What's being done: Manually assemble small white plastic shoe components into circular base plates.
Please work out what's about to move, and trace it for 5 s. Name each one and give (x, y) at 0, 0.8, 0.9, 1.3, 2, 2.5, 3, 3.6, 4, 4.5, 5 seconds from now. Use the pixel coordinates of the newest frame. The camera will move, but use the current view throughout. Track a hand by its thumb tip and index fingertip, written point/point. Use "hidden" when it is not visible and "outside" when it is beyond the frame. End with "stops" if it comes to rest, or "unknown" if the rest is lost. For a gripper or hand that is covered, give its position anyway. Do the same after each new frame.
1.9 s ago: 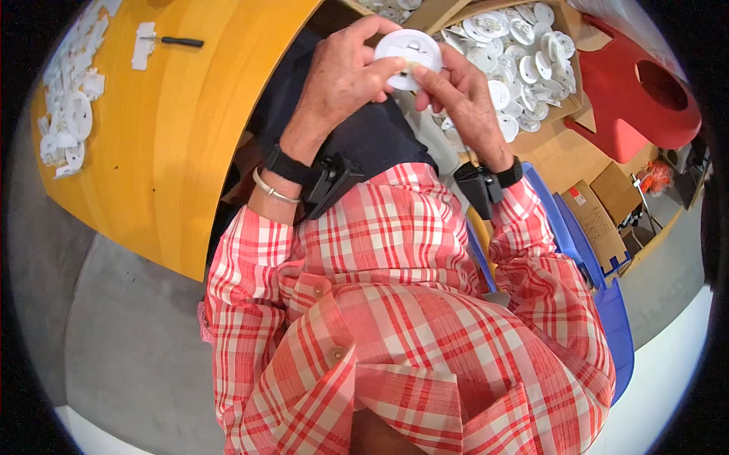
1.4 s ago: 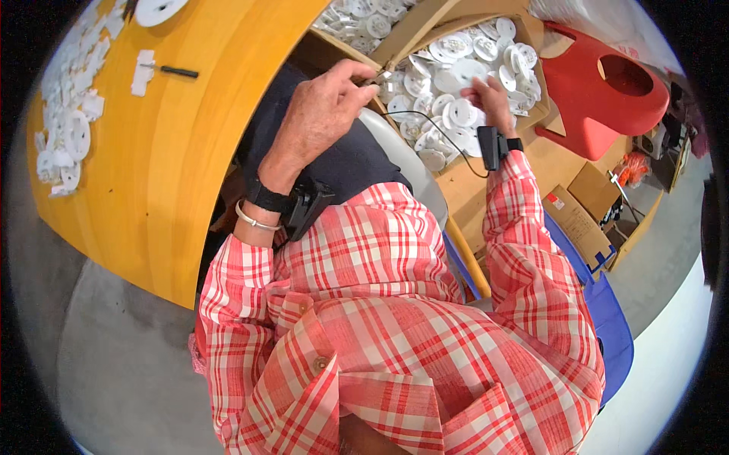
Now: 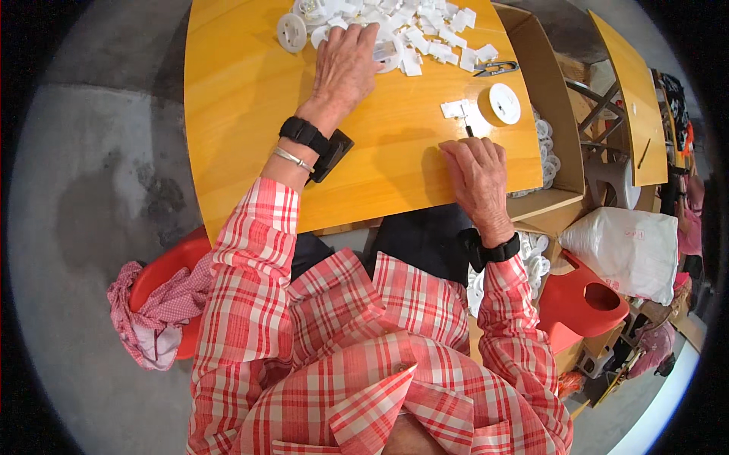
white round plastic base plate: (380, 52) (325, 123) (328, 118) (328, 132) (326, 136) (321, 140) (332, 138) (314, 148) (323, 157) (335, 142) (341, 137)
small white rectangular plastic cover: hidden (400, 75) (400, 75) (400, 75) (376, 120) (412, 115) (409, 130) (409, 130) (398, 130) (403, 131) (362, 140)
left hand: (377, 62)/(374, 28) (315, 129)/(308, 112) (319, 129)/(308, 109) (323, 150)/(309, 119) (324, 156)/(308, 127) (324, 157)/(307, 128) (326, 157)/(311, 126) (316, 156)/(307, 129) (329, 163)/(309, 141) (331, 161)/(315, 125) (330, 159)/(316, 124)
right hand: (454, 157)/(451, 147) (435, 54)/(412, 25) (427, 61)/(406, 34) (417, 91)/(405, 69) (383, 133)/(386, 112) (419, 121)/(418, 95) (414, 127)/(420, 105) (411, 129)/(416, 112) (403, 130)/(404, 118) (410, 130)/(411, 121) (377, 134)/(380, 127)

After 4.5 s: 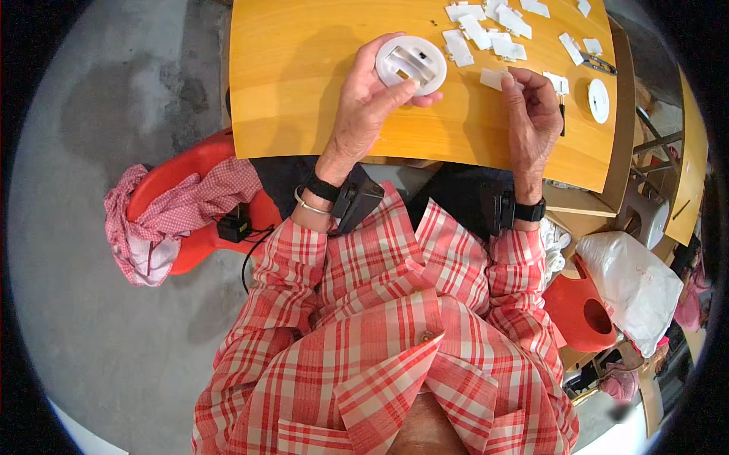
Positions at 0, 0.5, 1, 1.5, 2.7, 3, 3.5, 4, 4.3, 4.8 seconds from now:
white round plastic base plate: (411, 66) (418, 63) (417, 60) (430, 93) (427, 69) (427, 69) (426, 68) (421, 75) (419, 74) (427, 78)
small white rectangular plastic cover: (500, 80) (459, 73) (420, 109) (454, 115) (425, 66) (425, 66) (425, 67) (424, 76) (421, 76) (429, 81)
left hand: (416, 83)/(402, 39) (413, 80)/(405, 38) (383, 56)/(394, 42) (416, 75)/(426, 54) (432, 93)/(415, 47) (432, 91)/(415, 46) (429, 89)/(413, 45) (414, 70)/(412, 54) (408, 68)/(405, 53) (416, 72)/(421, 61)
right hand: (505, 81)/(508, 73) (475, 73)/(478, 66) (432, 99)/(431, 94) (462, 104)/(462, 92) (441, 66)/(453, 59) (441, 66)/(452, 58) (452, 72)/(453, 57) (437, 93)/(446, 65) (433, 96)/(449, 64) (457, 89)/(456, 62)

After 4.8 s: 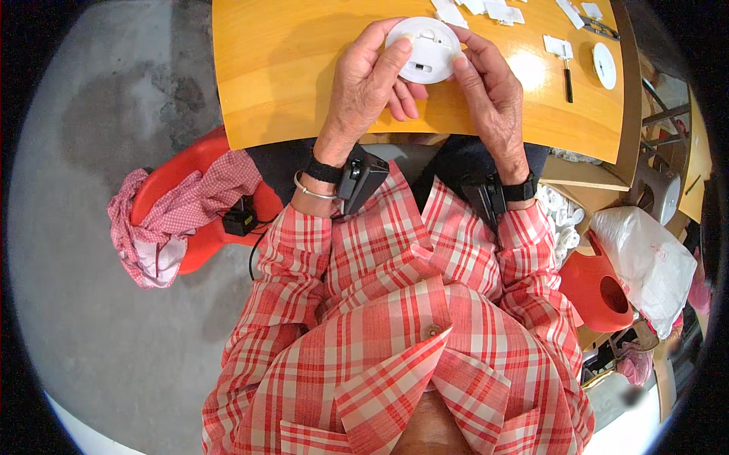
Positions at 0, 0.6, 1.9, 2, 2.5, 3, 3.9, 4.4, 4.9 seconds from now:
white round plastic base plate: (423, 50) (424, 55) (423, 55) (422, 55) (422, 53) (411, 40) (415, 44) (418, 47) (420, 48)
small white rectangular plastic cover: (424, 52) (426, 56) (425, 56) (425, 56) (424, 56) (412, 40) (416, 43) (420, 47) (422, 48)
small black-handled screwdriver: (568, 80) (568, 80) (568, 80) (568, 80) (568, 80) (568, 80) (504, 63) (467, 65) (464, 63)
left hand: (408, 43)/(414, 33) (426, 53)/(424, 39) (430, 41)/(424, 37) (430, 43)/(421, 36) (418, 46)/(427, 40) (411, 46)/(405, 24) (424, 50)/(408, 26) (427, 53)/(419, 36) (428, 54)/(420, 36)
right hand: (456, 59)/(452, 31) (433, 66)/(443, 35) (433, 69)/(444, 40) (433, 69)/(444, 42) (436, 66)/(445, 42) (500, 64)/(506, 53) (504, 75)/(509, 65) (462, 73)/(471, 64) (459, 71)/(467, 63)

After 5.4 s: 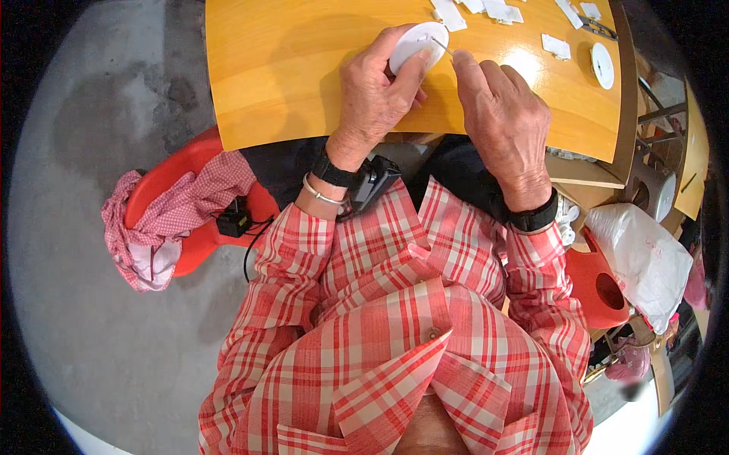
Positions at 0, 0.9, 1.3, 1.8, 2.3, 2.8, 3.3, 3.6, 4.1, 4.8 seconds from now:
white round plastic base plate: (418, 49) (422, 51) (423, 49) (412, 54) (403, 63) (419, 61) (419, 80) (527, 92) (559, 235) hidden
small white rectangular plastic cover: (420, 49) (424, 51) (425, 49) (413, 56) (407, 64) (418, 62) (418, 81) (526, 93) (559, 235) hidden
small black-handled screwdriver: (457, 58) (460, 59) (462, 60) (526, 58) (568, 68) (562, 71) (555, 74) stops
left hand: (426, 57)/(420, 36) (428, 60)/(425, 34) (429, 59)/(426, 33) (412, 40)/(418, 43) (401, 44)/(406, 46) (392, 33)/(408, 34) (392, 47)/(411, 48) (385, 45)/(403, 51) (394, 55)/(401, 58) (417, 49)/(417, 48)
right hand: (470, 89)/(465, 67) (470, 60)/(457, 73) (475, 58)/(452, 71) (528, 64)/(526, 69) (561, 65)/(568, 67) (525, 66)/(536, 64) (440, 84)/(448, 76) (545, 102)/(537, 94) (561, 240)/(552, 245) (602, 179)/(601, 175)

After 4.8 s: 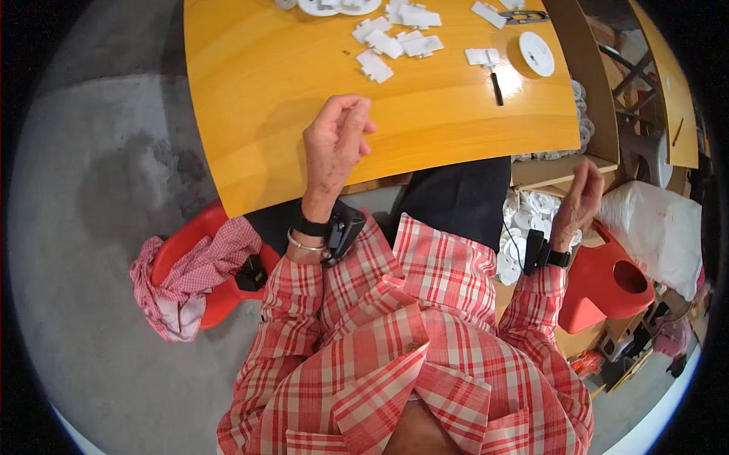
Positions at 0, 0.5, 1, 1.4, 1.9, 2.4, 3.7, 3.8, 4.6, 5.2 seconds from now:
white round plastic base plate: (285, 2) (285, 2) outside (285, 28) (320, 94) (316, 100) (325, 102) stops
small white rectangular plastic cover: (375, 66) (376, 68) (369, 74) (366, 85) (373, 100) (380, 105) (390, 103) (392, 105) (330, 105) (330, 102)
left hand: (362, 107)/(366, 104) (328, 88)/(334, 90) outside (297, 33)/(281, 26) (334, 101)/(315, 76) (331, 106)/(303, 82) (342, 117)/(317, 79) (343, 118)/(318, 79) stops
right hand: (582, 167)/(582, 163) (388, 95)/(377, 65) (380, 100)/(371, 84) (385, 109)/(370, 94) (404, 114)/(380, 101) (391, 114)/(413, 94) (402, 97)/(403, 88) (403, 98)/(406, 90) (346, 92)/(349, 81) (346, 90)/(348, 78)

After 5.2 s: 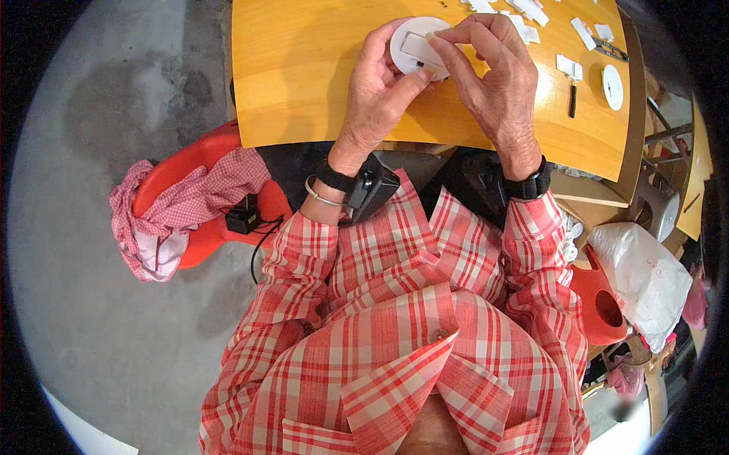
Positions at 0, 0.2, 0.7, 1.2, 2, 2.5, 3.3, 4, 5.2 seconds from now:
white round plastic base plate: (423, 49) (423, 49) (424, 52) (426, 54) (425, 60) (437, 62) (428, 58) (437, 62) (428, 67)
small white rectangular plastic cover: (421, 49) (421, 49) (421, 50) (424, 54) (427, 61) (438, 62) (430, 60) (440, 63) (431, 67)
left hand: (429, 73)/(410, 21) (429, 74)/(410, 22) (429, 69)/(413, 27) (431, 72)/(417, 27) (414, 53)/(411, 43) (433, 65)/(427, 41) (426, 58)/(423, 39) (438, 63)/(432, 41) (435, 72)/(426, 51)
right hand: (439, 44)/(447, 33) (439, 45)/(445, 34) (451, 64)/(437, 37) (446, 50)/(447, 37) (455, 64)/(462, 33) (449, 64)/(456, 54) (460, 64)/(455, 50) (458, 70)/(455, 53) (574, 93)/(581, 102)

